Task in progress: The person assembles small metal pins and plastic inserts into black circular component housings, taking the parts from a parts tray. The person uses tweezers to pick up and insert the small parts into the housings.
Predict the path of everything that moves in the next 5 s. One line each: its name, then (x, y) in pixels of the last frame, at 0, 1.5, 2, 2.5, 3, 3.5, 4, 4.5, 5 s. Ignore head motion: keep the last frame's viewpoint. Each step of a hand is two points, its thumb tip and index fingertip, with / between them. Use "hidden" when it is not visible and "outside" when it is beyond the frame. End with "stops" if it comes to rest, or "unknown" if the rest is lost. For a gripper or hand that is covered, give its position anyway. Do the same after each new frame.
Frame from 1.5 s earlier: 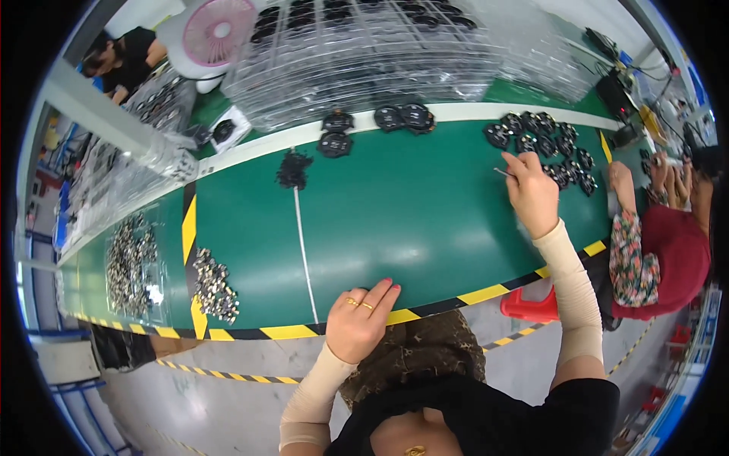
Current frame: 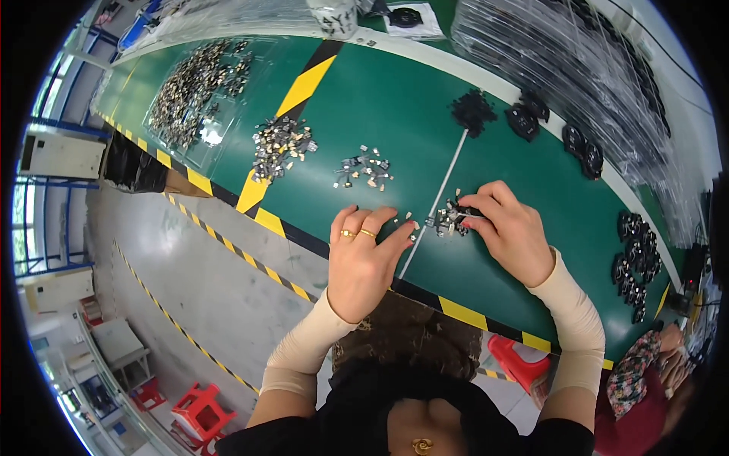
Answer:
metal tweezers: (472, 215) (486, 290) (485, 276) (536, 187) (558, 204) (525, 165) (525, 161) (527, 211) (522, 213)
black circular housing: (522, 122) (522, 122) (522, 122) (532, 129) (563, 162) stops
small black flex connector: hidden (477, 276) (472, 262) (492, 262) stops
left hand: (409, 244)/(408, 219) (445, 273)/(454, 250) (429, 256)/(436, 244) (440, 254)/(456, 234) (470, 265)/(476, 231) (468, 273)/(479, 241) (463, 272)/(477, 245) stops
right hand: (474, 219)/(469, 200) (485, 279)/(482, 265) (485, 262)/(475, 259) (538, 179)/(536, 160) (568, 197)/(541, 185) (515, 165)/(507, 146) (514, 160)/(505, 141) (519, 212)/(511, 197) (517, 213)/(507, 199)

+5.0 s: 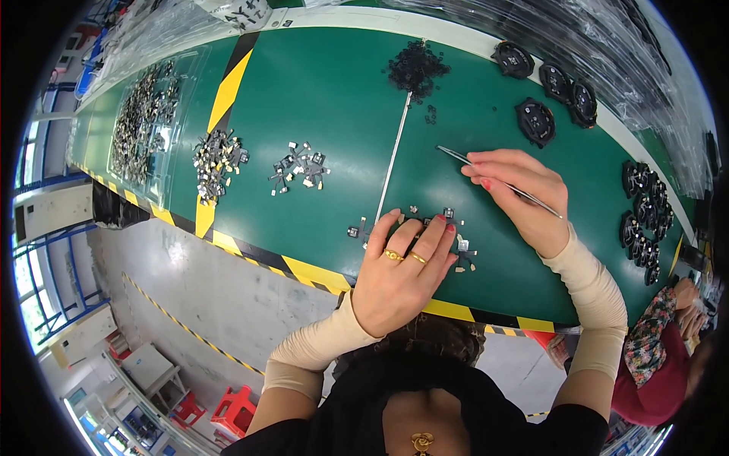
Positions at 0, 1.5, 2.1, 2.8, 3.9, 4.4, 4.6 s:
metal tweezers: (499, 181) (503, 243) (500, 244) (509, 237) (444, 212) (440, 220) (440, 217)
left hand: (440, 259)/(448, 229) (422, 255)/(442, 229) (417, 255)/(437, 231) (419, 253)/(439, 231) (404, 244)/(412, 215) stops
right hand: (493, 183)/(476, 168) (493, 252)/(487, 237) (492, 252)/(480, 239) (499, 243)/(489, 233) (471, 238)/(454, 228) (461, 252)/(447, 238) (460, 246)/(448, 234)

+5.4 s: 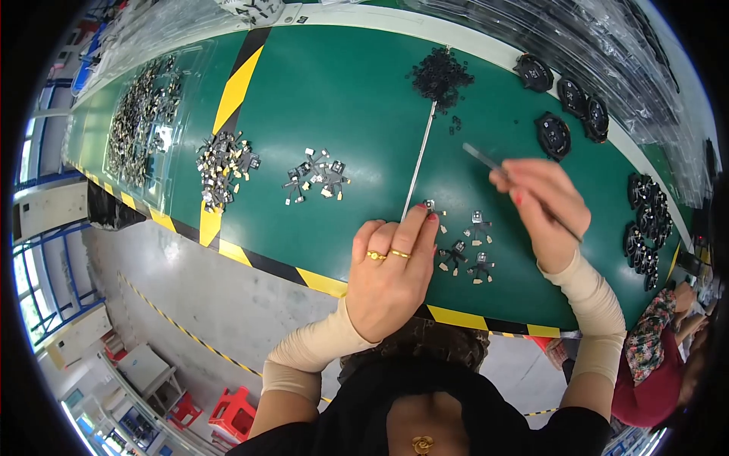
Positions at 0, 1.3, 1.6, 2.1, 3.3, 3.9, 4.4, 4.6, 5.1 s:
metal tweezers: (522, 192) (476, 257) (480, 256) (475, 257) (480, 253) (480, 257) (515, 250) (526, 205) (512, 172)
small black flex connector: (454, 255) (461, 247) (463, 246) stops
left hand: (419, 251)/(433, 219) (439, 276)/(456, 255) (440, 277)/(456, 256) (438, 275)/(455, 254) (439, 274)/(455, 254) (438, 274)/(454, 254) (440, 271)/(459, 251) (431, 278)/(451, 258) (413, 275)/(428, 254)
right hand: (513, 194)/(501, 181) (493, 281)/(486, 278) (499, 279)/(491, 275) (492, 281)/(485, 276) (501, 276)/(495, 268) (497, 279)/(491, 272) (516, 256)/(506, 246) (516, 205)/(507, 188) (501, 168)/(487, 150)

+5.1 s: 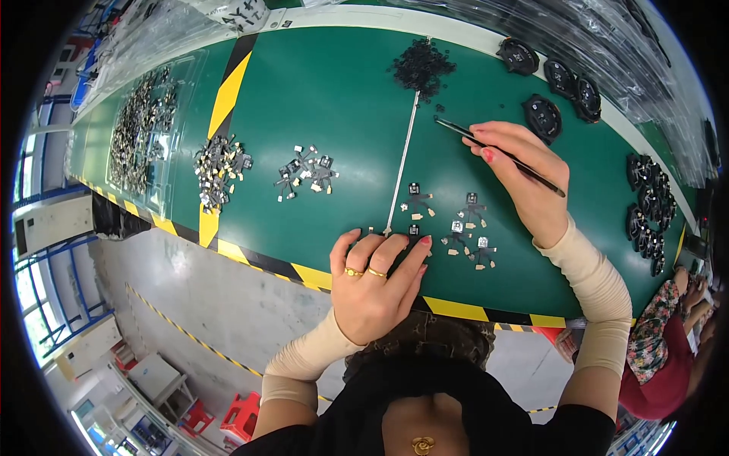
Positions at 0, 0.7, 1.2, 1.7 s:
metal tweezers: (501, 156) (442, 239) (452, 231) (507, 162)
left hand: (409, 267)/(422, 245) (408, 263)/(419, 242) (402, 263)/(417, 244) (385, 247)/(369, 244)
right hand: (490, 153)/(474, 136) (466, 271)/(451, 261) (482, 254)/(467, 250) (496, 160)/(482, 142)

